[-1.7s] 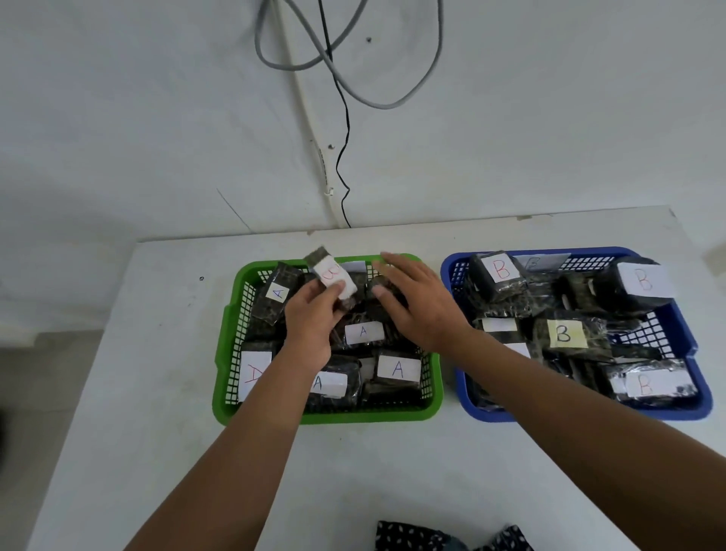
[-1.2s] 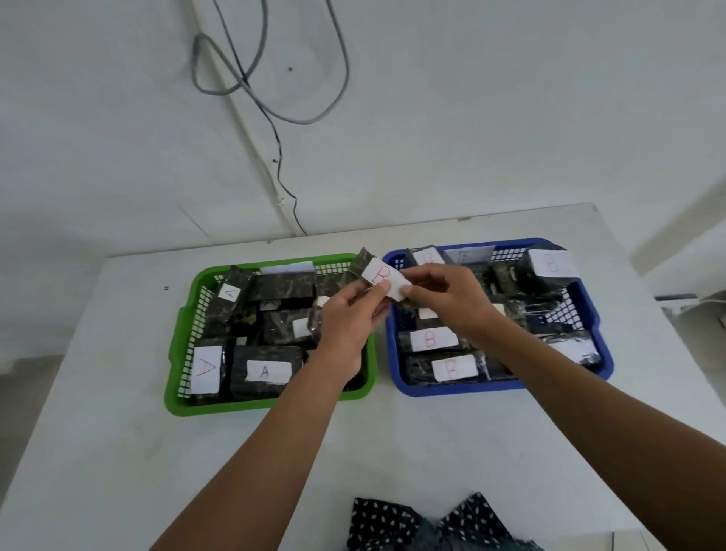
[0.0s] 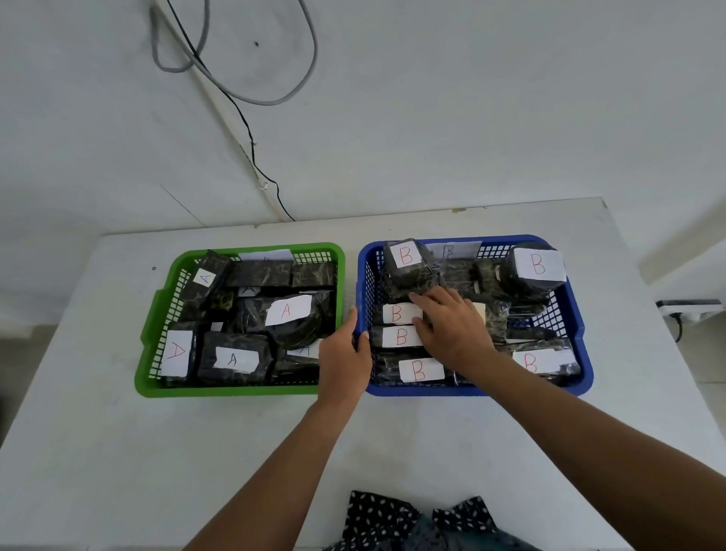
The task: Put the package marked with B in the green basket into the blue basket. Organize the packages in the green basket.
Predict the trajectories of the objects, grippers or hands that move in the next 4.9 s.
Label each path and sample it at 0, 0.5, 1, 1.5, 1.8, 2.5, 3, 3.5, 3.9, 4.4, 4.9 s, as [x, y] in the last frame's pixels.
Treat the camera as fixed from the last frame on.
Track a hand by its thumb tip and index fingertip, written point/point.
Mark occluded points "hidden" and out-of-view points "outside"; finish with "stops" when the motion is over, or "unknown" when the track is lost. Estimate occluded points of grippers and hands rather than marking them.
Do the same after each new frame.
small dark block with red A label: [314, 274] [314, 274] [305, 273] [298, 272] [300, 270] [293, 263] [286, 270] [272, 270] stops
long flat black package with red A label: [260, 274] [260, 274] [260, 274] [258, 268] [256, 266] [235, 247] [205, 247] [202, 245] [204, 249] [216, 261] [166, 251]
left hand: [361, 330]/[351, 304] [279, 285]/[277, 267] [265, 283]/[269, 265] [260, 287]/[268, 272] [263, 287]/[267, 265] [240, 263]/[245, 244] [224, 247]/[233, 240] [206, 234]/[210, 227] [178, 261]/[165, 250] [165, 273]/[170, 260] [167, 275]/[169, 260]
right hand: [415, 319]/[413, 294] [324, 287]/[321, 267] [301, 283]/[300, 268] [293, 273]/[288, 261] [300, 271]/[293, 253] [306, 251]/[296, 239] [293, 266]/[301, 251] [252, 243]/[260, 219] [263, 251]/[279, 236] [286, 261]/[300, 249] [210, 272]/[222, 264]

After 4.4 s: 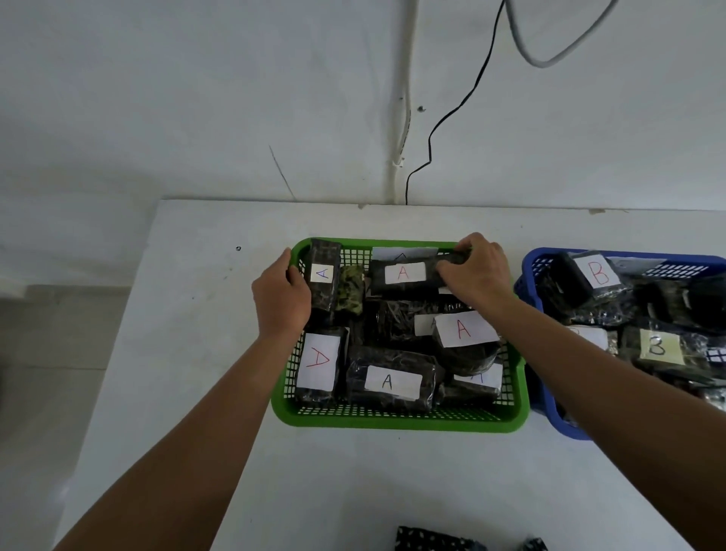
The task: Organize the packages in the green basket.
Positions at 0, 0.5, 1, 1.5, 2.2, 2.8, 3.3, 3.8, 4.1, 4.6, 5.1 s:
narrow dark package with small blue A label: [322, 275] [322, 275] [323, 279] [321, 361] [322, 367] stops
short flat black package with red A label: hidden hidden hidden [316, 289] [316, 294] [306, 249] [386, 315] stops
square mottled green package with red A label: [351, 291] [351, 291] [351, 291] [351, 291] [351, 291] [351, 291] [351, 291] [325, 293] [333, 270] [343, 256] [342, 263]
left hand: [287, 266]/[285, 247] [290, 269]/[284, 247] [288, 272]/[284, 249] [287, 272]/[280, 249] [288, 273]/[284, 249] [309, 260]/[306, 241] [299, 274]/[288, 247] [293, 276]/[286, 249] [298, 266]/[293, 244] [321, 257]/[318, 243] [291, 272]/[303, 289]
right hand: [441, 263]/[454, 250] [357, 273]/[362, 260] [313, 271]/[335, 257] [309, 356]/[325, 325] [324, 286]/[326, 264] [347, 221]/[344, 236] [377, 283]/[369, 283] [340, 317]/[328, 278] [344, 272]/[338, 265] [347, 246]/[351, 230] [347, 263]/[340, 241]

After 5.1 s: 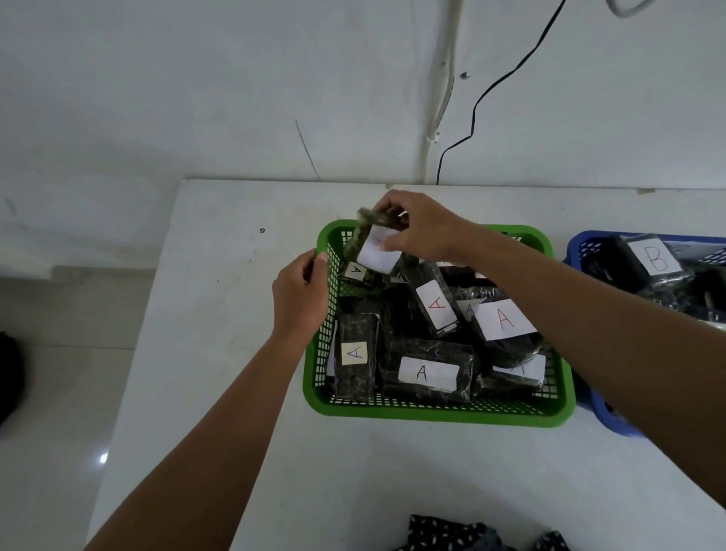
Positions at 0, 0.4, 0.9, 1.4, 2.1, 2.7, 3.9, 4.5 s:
short flat black package with red A label: [433, 300] [433, 300] [433, 300] [433, 300] [448, 314] [369, 255] [378, 259] [378, 259]
square mottled green package with red A label: [377, 245] [368, 263] [363, 271] [363, 270] [366, 279] stops
left hand: [321, 254]/[333, 273] [320, 255]/[329, 281] [322, 254]/[332, 278] [322, 254]/[331, 278] [321, 257]/[331, 274] [319, 256]/[332, 268] [320, 272]/[311, 247] [319, 277]/[309, 253]
right hand: [380, 246]/[373, 222] [362, 261]/[346, 239] [352, 264]/[338, 235] [366, 254]/[349, 247] [430, 299]/[421, 263] [385, 245]/[388, 239] [409, 340]/[408, 313] [427, 354]/[411, 310]

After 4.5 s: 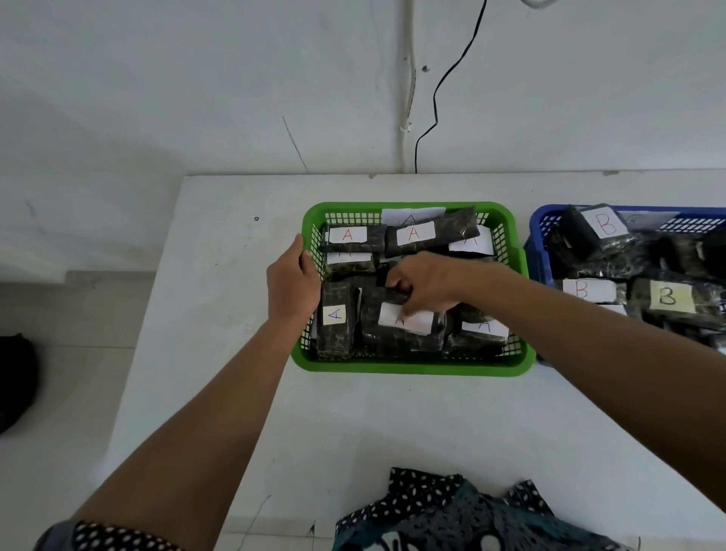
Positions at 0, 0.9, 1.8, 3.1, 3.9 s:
round black package with red A label: [473, 292] [479, 293] [380, 245] [363, 257] [349, 260]
left hand: [303, 251]/[294, 232] [370, 237]/[367, 224] [392, 259]/[363, 225] [389, 285]/[388, 241] [431, 253]/[431, 219]
right hand: [399, 316]/[387, 281] [452, 264]/[450, 244] [512, 239]/[506, 240] [507, 265]/[507, 236] [488, 211]/[486, 196]

